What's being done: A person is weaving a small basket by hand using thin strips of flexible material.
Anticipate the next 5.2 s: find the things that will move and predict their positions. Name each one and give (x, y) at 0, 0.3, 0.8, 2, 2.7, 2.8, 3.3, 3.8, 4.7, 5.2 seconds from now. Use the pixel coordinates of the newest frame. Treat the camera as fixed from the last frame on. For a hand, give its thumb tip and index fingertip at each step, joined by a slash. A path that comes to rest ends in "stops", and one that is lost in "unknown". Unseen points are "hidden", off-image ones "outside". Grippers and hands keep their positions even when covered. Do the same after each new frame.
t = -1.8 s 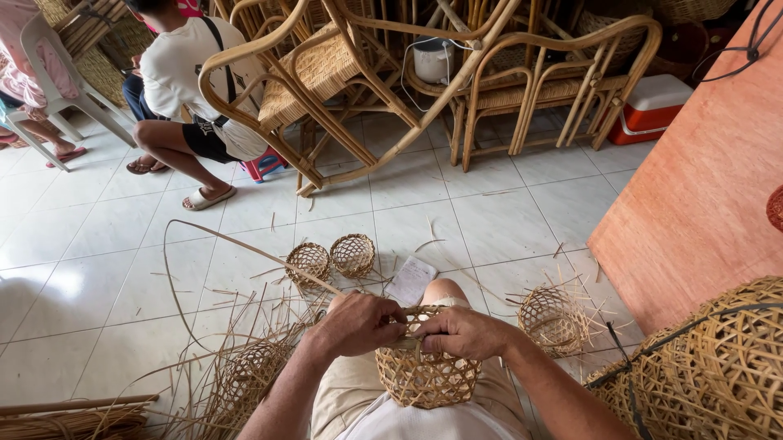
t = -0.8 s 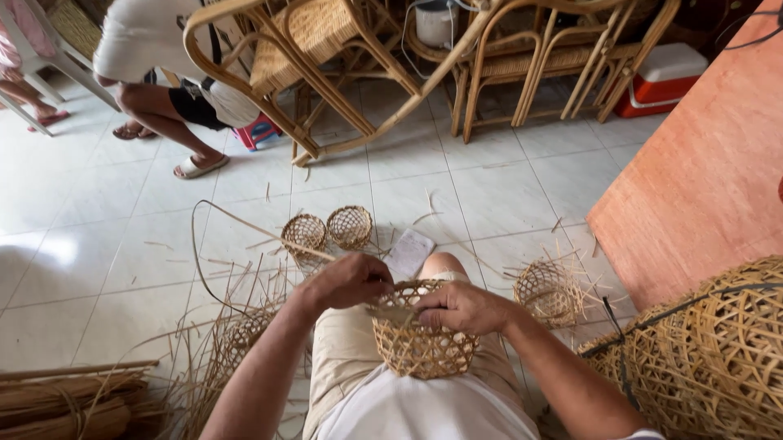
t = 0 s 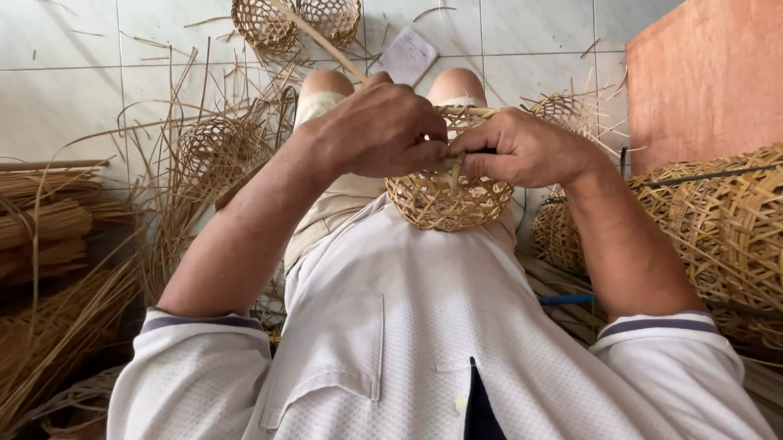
small open-weave basket with thick rim: (449, 177) (444, 170) (443, 171) (462, 170) (459, 171) (457, 171) (471, 167) (465, 165) (479, 153) (477, 152)
long thin pale weaving strip: (321, 40) (288, 38) (258, 47) (330, 60) (313, 89) (309, 89) (308, 97) (295, 80) (409, 114) (390, 116)
left hand: (444, 149)/(428, 158) (413, 114)/(399, 116) (380, 101)/(364, 105) (466, 159)/(453, 154) (442, 181)/(430, 164) (443, 177)/(430, 162) (468, 177)/(462, 174) (471, 167)/(435, 171) (413, 200)/(418, 202) (425, 227)/(430, 202)
right hand: (457, 170)/(436, 167) (456, 177)/(440, 177) (457, 176)/(453, 185) (485, 159)/(465, 155) (455, 159)/(459, 170) (456, 159)/(464, 168) (473, 181)/(476, 186) (474, 196)/(486, 189) (478, 241)/(480, 215) (465, 248)/(462, 217)

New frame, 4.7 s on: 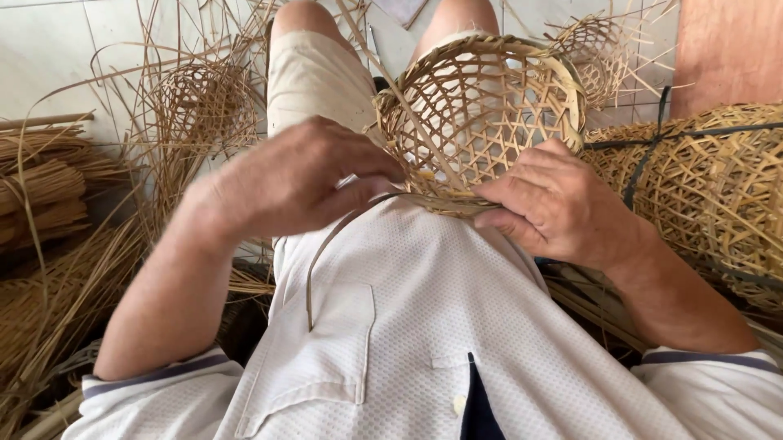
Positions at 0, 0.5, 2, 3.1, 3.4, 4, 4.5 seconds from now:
small open-weave basket with thick rim: (480, 125) (478, 123) (478, 120) (482, 123) (474, 124) (476, 124) (459, 149)
long thin pale weaving strip: (385, 79) (362, 81) (360, 44) (362, 47) (368, 68) (364, 68) (326, 23)
left hand: (392, 194)/(402, 190) (410, 222)/(416, 191) (435, 169)/(451, 175) (438, 207)/(435, 170) (420, 188)/(428, 162) (424, 155)/(410, 166) (449, 150)/(443, 124)
right hand: (476, 230)/(480, 197) (461, 236)/(458, 201) (467, 214)/(476, 176) (472, 206)/(460, 178) (473, 201)/(462, 171) (474, 194)/(462, 167) (499, 142)/(479, 139)

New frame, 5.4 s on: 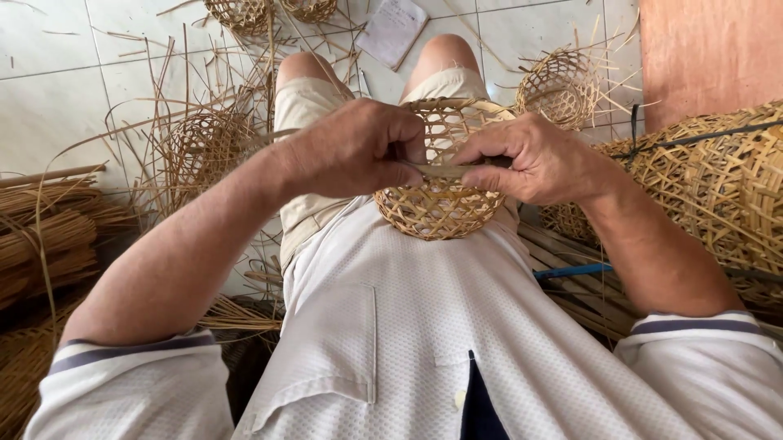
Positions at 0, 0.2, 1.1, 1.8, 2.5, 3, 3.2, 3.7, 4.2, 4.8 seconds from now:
small open-weave basket with thick rim: (444, 171) (445, 171) (447, 165) (449, 166) (463, 163) (464, 164) (466, 161) (467, 136) (455, 137) (452, 141)
long thin pale weaving strip: (312, 55) (313, 56) (287, 43) (217, 71) (265, 41) (255, 35) (243, 41) (248, 47) (232, 55) (260, 67)
left hand: (420, 180)/(413, 169) (425, 180)/(422, 168) (447, 136)/(433, 149) (452, 170)/(455, 142) (451, 156)/(445, 145) (472, 155)/(456, 149) (474, 158)/(455, 153) (485, 185)/(471, 184) (476, 155)/(454, 163) (468, 172)/(448, 174)
right hand: (460, 173)/(453, 176) (462, 169)/(448, 169) (474, 173)/(460, 166) (466, 169)/(456, 153) (495, 135)/(473, 133) (482, 149)/(481, 155) (484, 164)/(478, 142) (487, 196)/(470, 169) (517, 221)/(512, 193) (476, 183)/(458, 150)

